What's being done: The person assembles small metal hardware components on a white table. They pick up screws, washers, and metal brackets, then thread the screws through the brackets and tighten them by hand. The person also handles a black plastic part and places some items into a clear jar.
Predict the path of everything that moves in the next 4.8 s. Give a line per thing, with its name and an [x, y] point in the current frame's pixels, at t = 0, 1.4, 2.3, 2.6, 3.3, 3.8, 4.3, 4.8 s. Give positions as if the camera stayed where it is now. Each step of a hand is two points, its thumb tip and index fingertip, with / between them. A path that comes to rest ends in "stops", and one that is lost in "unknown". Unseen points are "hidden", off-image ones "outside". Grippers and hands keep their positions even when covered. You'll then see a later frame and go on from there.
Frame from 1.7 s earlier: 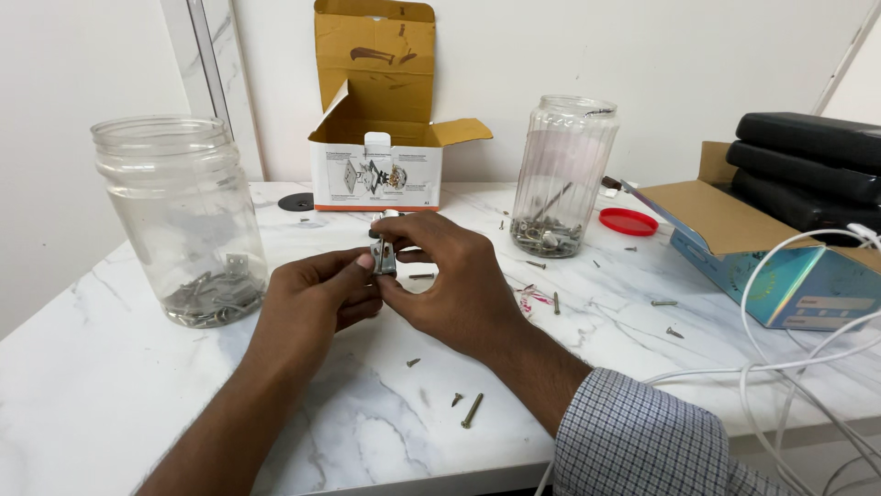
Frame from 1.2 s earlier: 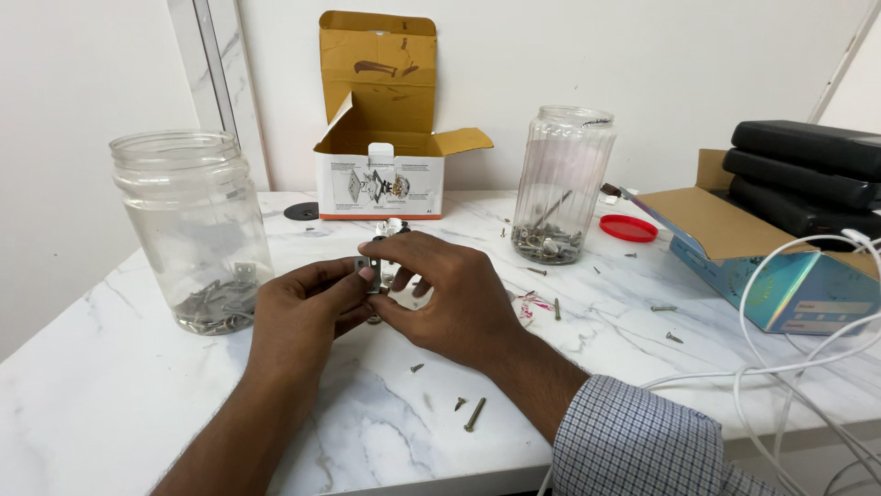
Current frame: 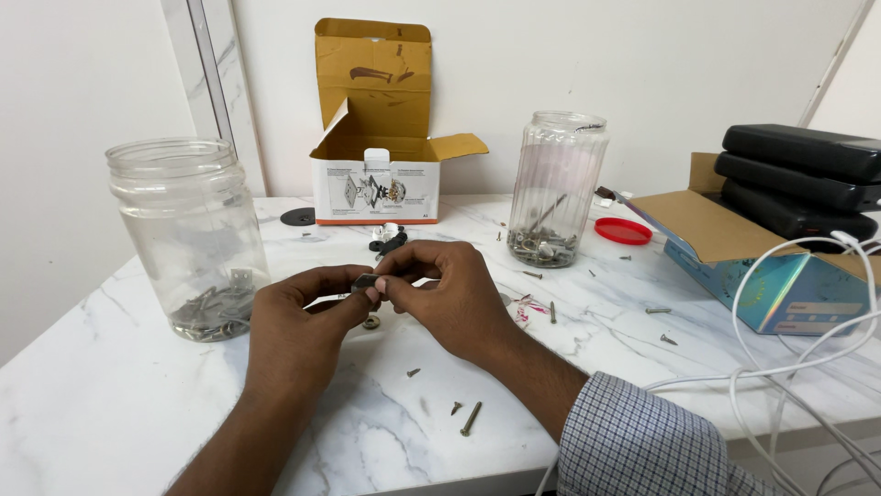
grey metal angle bracket: [365, 282] [365, 274] [378, 258] stops
left hand: [377, 289]/[372, 284] [373, 282]/[363, 276] [366, 285]/[367, 264] [356, 277]/[363, 273] [352, 268]/[361, 275] [362, 271]/[367, 279] stops
right hand: [381, 283]/[379, 278] [390, 270]/[383, 262] [398, 261]/[398, 254] [400, 257]/[394, 254] stops

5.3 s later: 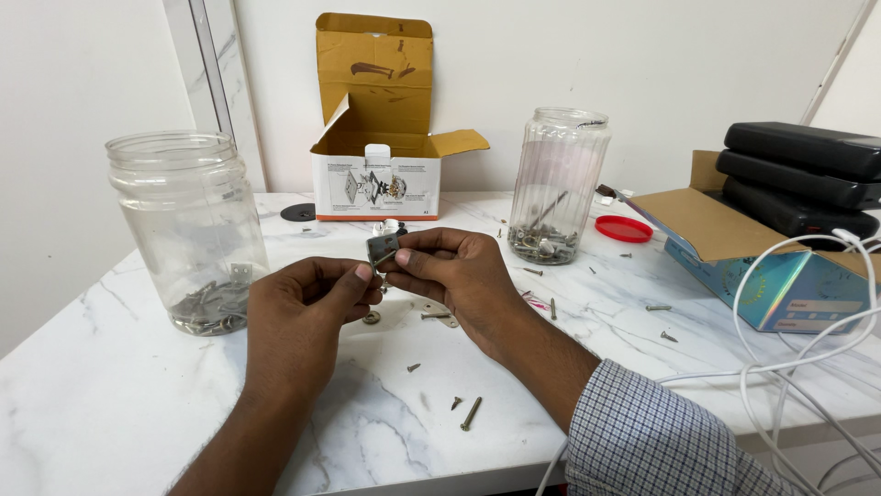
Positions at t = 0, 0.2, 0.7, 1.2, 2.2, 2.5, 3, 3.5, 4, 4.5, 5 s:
grey metal angle bracket: [383, 249] [382, 249] [384, 253] [382, 255] [361, 277] [355, 281] [352, 281] [352, 275] [350, 286] [356, 281] [354, 290]
thin metal nail: [381, 262] [382, 260] [366, 265] [354, 270] [334, 285] hidden hidden hidden [317, 290] [335, 280] [333, 294]
left hand: [361, 269]/[366, 274] [360, 267]/[365, 274] [375, 276]/[361, 246] [367, 281]/[368, 252] [367, 283]/[361, 256] [360, 287]/[356, 271] [361, 288]/[359, 270] [357, 283]/[359, 257] [356, 291]/[353, 280] [342, 286]/[344, 251] [354, 290]/[331, 225]
right hand: [403, 252]/[395, 249] [404, 251]/[394, 248] [405, 252]/[394, 253] [404, 256]/[396, 256] [388, 282]/[381, 270] [384, 288]/[375, 274] [382, 287]/[375, 274] [382, 283]/[376, 274] [385, 293]/[372, 282] [389, 290]/[379, 280] [372, 294]/[367, 280]

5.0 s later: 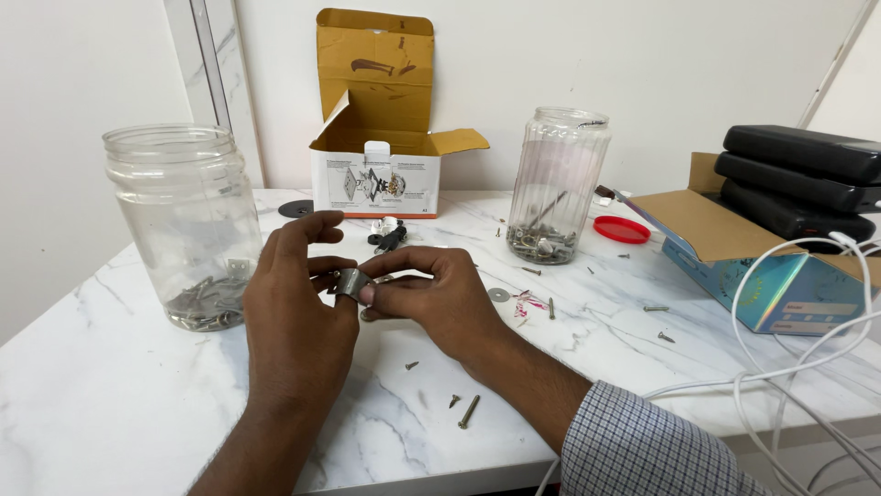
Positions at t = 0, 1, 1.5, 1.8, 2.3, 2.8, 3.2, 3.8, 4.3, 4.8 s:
grey metal angle bracket: [354, 285] [359, 291] [439, 218] [555, 76] hidden hidden hidden hidden hidden hidden
pile of washers and screws: [445, 303] [445, 303] [445, 303] [445, 303] [445, 303] [390, 284] [413, 298] [398, 292] [406, 290] [416, 303]
left hand: [354, 286]/[332, 220] [349, 302]/[301, 182] [348, 295]/[329, 225] [354, 291]/[364, 260] [363, 296]/[377, 287] [381, 313]/[370, 268] [374, 310]/[361, 244] [371, 323]/[386, 286] [371, 325]/[389, 292] [379, 329]/[392, 297]
right hand: [371, 290]/[366, 276] [384, 289]/[380, 279] [449, 218]/[439, 206] [570, 105]/[567, 82] [525, 167]/[511, 148] [387, 312]/[399, 262] [405, 269]/[411, 218] [383, 307]/[396, 269] [397, 296]/[392, 272] [411, 274]/[407, 259]

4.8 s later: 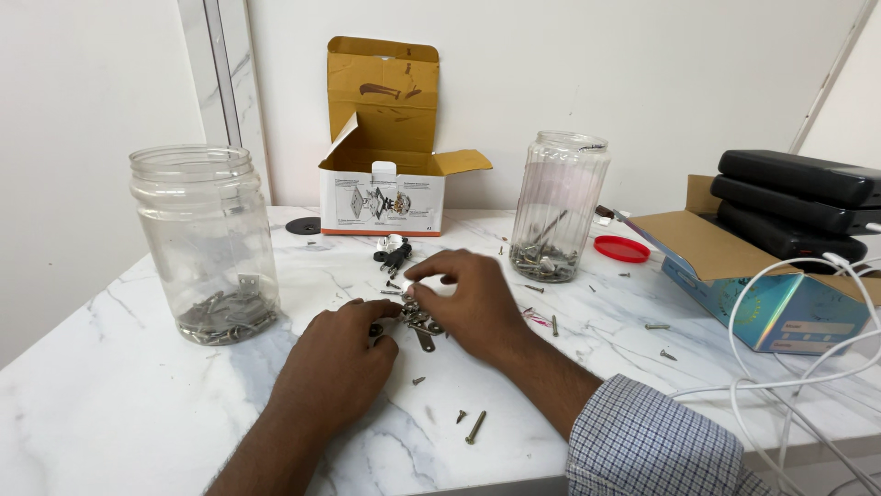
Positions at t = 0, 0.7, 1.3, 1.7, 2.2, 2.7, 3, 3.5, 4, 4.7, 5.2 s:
black plastic plug: [398, 255] [398, 255] [398, 255] [399, 261] [424, 281] [424, 273] [413, 254] [393, 276] [379, 290] stops
white cable clip with nail: [409, 292] [393, 285] [373, 287] [369, 295] [372, 295] [363, 289] [359, 282] [348, 278] stops
left hand: [382, 345]/[394, 314] [378, 289]/[374, 273] [365, 287]/[358, 286] [359, 281]/[365, 274] [362, 285]/[366, 282] [358, 284]/[357, 277] [354, 286]/[353, 271] [345, 288]/[324, 252] [343, 282]/[330, 259] stops
right hand: [413, 291]/[409, 277] [410, 279]/[399, 268] [425, 283]/[421, 277] [424, 277]/[391, 239] [441, 292]/[419, 280] [437, 277]/[425, 267] [424, 248]/[409, 234] [402, 267]/[386, 257] [386, 281]/[368, 270] [394, 274]/[369, 274] [389, 274]/[367, 267]

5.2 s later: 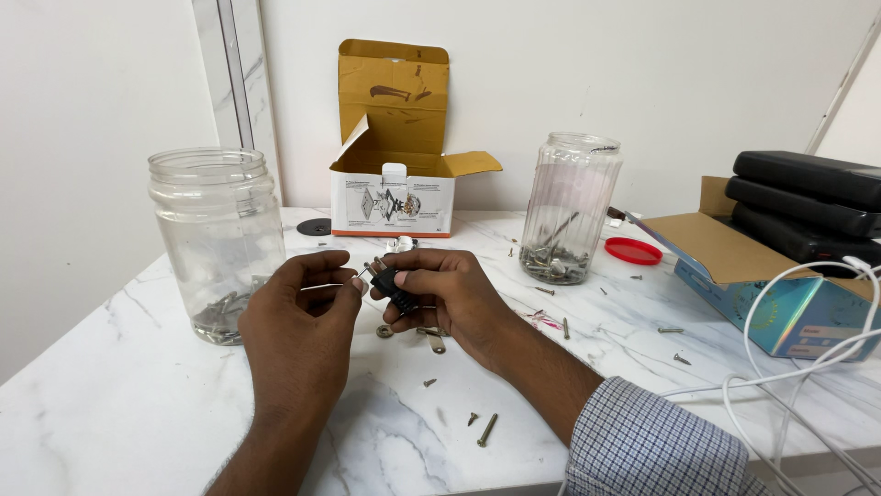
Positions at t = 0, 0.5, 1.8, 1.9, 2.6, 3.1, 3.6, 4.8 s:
black plastic plug: [392, 287] [392, 286] [396, 267] [398, 265] [398, 270] [399, 268] [392, 280] [439, 92]
white cable clip with nail: [358, 277] [359, 281] [340, 286] [341, 286] [364, 280] [363, 279] [360, 285] hidden
left hand: [351, 284]/[341, 263] [355, 285]/[342, 260] [358, 286]/[336, 262] [358, 290]/[340, 269] [367, 289]/[356, 273] [365, 287]/[355, 277] [365, 287]/[355, 283] [352, 294]/[346, 293]
right hand: [400, 276]/[379, 268] [395, 280]/[377, 271] [398, 279]/[390, 255] [397, 279]/[389, 253] [390, 285]/[384, 258] [389, 286]/[383, 260] [387, 297]/[385, 272] [448, 184]/[458, 157]

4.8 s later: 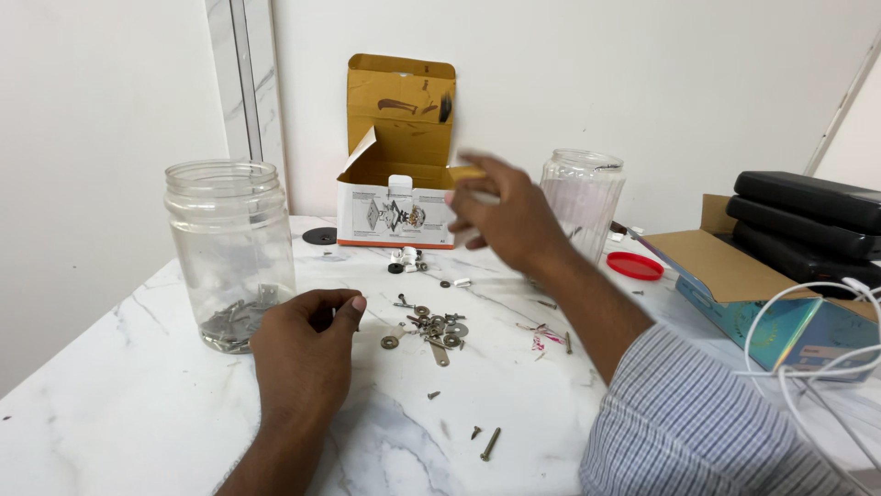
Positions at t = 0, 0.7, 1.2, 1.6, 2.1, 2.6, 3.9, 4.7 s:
white cable clip with nail: hidden [380, 305] [388, 321] [381, 325] [578, 126] hidden hidden hidden
pile of washers and screws: [436, 329] [436, 329] [436, 329] [436, 329] [436, 329] [436, 329] [399, 333] [415, 320]
left hand: [356, 303]/[350, 301] [369, 298]/[367, 296] [377, 300]/[376, 305] [380, 294]/[378, 300] [368, 296]/[379, 304] [380, 299]/[388, 305] [333, 294]/[336, 288] [343, 308]/[353, 303]
right hand: [452, 195]/[462, 168] [385, 329]/[382, 325] [398, 314]/[395, 318] [407, 309]/[390, 317] [615, 154]/[580, 120] [568, 184]/[541, 166] [367, 345]/[375, 300] [415, 310]/[407, 312]

